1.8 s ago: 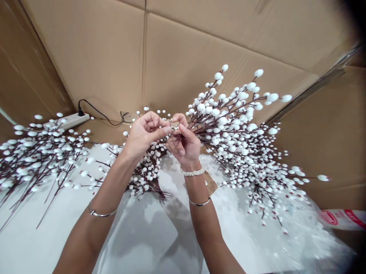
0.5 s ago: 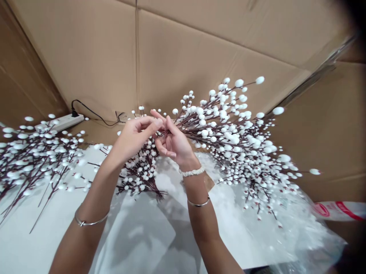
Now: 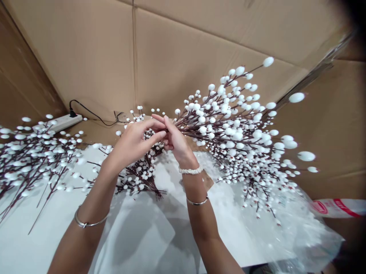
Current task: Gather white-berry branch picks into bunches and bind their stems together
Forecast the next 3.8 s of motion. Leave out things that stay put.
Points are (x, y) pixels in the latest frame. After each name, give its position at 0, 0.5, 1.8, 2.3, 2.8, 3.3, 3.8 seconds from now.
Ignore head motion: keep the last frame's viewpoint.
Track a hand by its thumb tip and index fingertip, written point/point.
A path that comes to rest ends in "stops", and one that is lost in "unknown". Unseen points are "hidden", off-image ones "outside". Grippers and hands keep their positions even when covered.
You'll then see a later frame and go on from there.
large bunch of white-berry branches: (229, 118) (244, 69) (193, 68) (182, 58) (134, 44) outside (120, 12)
left hand: (165, 133)/(168, 130) (169, 127)/(170, 130) (166, 134)/(166, 130) (157, 118)/(156, 124) (153, 128)/(153, 147) (144, 112)/(153, 121) (150, 110)/(146, 125)
right hand: (163, 116)/(151, 115) (169, 115)/(162, 119) (168, 114)/(157, 123) (161, 120)/(156, 133) (154, 134)/(153, 152) (151, 125)/(139, 141) (146, 123)/(142, 139)

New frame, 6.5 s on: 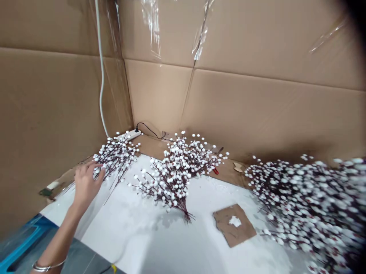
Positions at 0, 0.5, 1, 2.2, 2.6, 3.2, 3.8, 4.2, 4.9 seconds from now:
small bunch of white-berry branches: hidden (123, 168) (122, 139) (192, 106) (182, 108) (183, 114) (159, 118) (187, 117) (197, 115)
left hand: (103, 168)/(101, 166) (117, 186)/(116, 188) (127, 169)/(127, 172) (122, 167)/(121, 172) (135, 152)/(134, 156) (174, 151)/(169, 154) (171, 155)/(165, 160) (130, 142)/(125, 143) (113, 129)/(107, 125)

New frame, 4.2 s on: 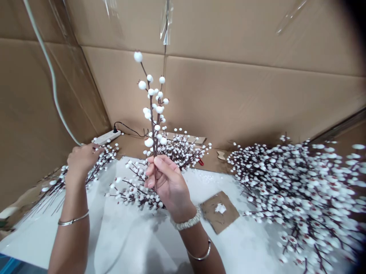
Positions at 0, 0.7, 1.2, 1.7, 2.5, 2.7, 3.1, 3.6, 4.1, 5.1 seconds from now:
small bunch of white-berry branches: (153, 114) (163, 112) (156, 115) (148, 110) (164, 102) (163, 101) (164, 96) (160, 99) (156, 107) (107, 121)
white-berry branch pick: hidden (75, 133) (66, 129) (76, 131) hidden hidden hidden hidden hidden hidden
left hand: (104, 148)/(100, 149) (78, 135)/(69, 131) (67, 130)/(50, 127) (80, 133)/(72, 128) (110, 174)/(120, 170) (112, 168)/(114, 166) (110, 163)/(111, 166) (88, 147)/(85, 148) (96, 150)/(87, 162) (120, 156)/(125, 162)
right hand: (157, 158)/(150, 161) (165, 158)/(159, 162) (153, 154)/(149, 158) (145, 158)/(144, 160) (155, 154)/(154, 156) (156, 155)/(154, 156) (157, 154)/(156, 156) (154, 155)/(153, 158) (153, 154)/(151, 155) (145, 162)/(145, 164)

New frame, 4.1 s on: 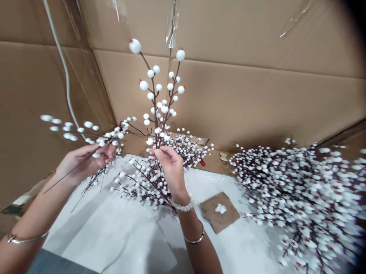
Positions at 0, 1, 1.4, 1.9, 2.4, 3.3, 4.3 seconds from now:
small bunch of white-berry branches: (160, 107) (115, 118) (116, 114) (126, 119) (136, 118) (156, 104) (155, 98)
left hand: (103, 144)/(95, 155) (125, 150)/(129, 156) (128, 150)/(133, 156) (137, 150)/(127, 157) (140, 149)/(139, 156) (142, 145)/(139, 145) (153, 146)/(149, 146)
right hand: (156, 150)/(154, 151) (148, 157)/(148, 160) (149, 156)/(144, 164) (159, 154)/(156, 163) (163, 151)/(160, 161) (174, 147)/(168, 150) (171, 149)/(164, 150)

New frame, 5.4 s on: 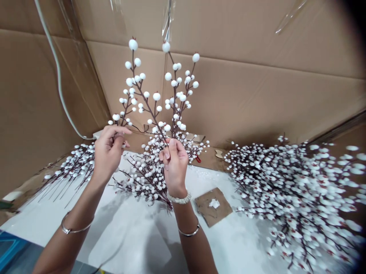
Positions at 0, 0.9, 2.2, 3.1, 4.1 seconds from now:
small bunch of white-berry branches: (163, 103) (150, 104) (144, 105) (176, 98) (140, 106)
left hand: (126, 133)/(129, 131) (150, 142)/(150, 141) (141, 130)/(137, 126) (111, 149)/(103, 150) (114, 127)/(108, 127)
right hand: (172, 138)/(166, 142) (156, 143)/(152, 151) (143, 148)/(144, 158) (166, 140)/(161, 142) (136, 152)/(134, 159)

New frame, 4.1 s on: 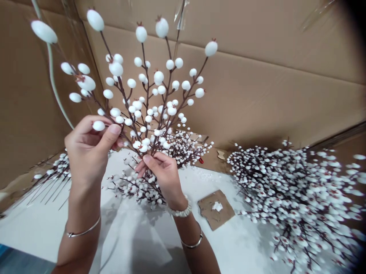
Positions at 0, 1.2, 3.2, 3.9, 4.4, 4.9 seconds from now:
small bunch of white-berry branches: (152, 103) (171, 105) (137, 117) (155, 98) (166, 100) (160, 102)
right hand: (144, 156)/(141, 164) (161, 151)/(157, 156) (116, 169)/(102, 175) (134, 152)/(131, 163) (148, 149)/(142, 159) (147, 151)/(144, 161)

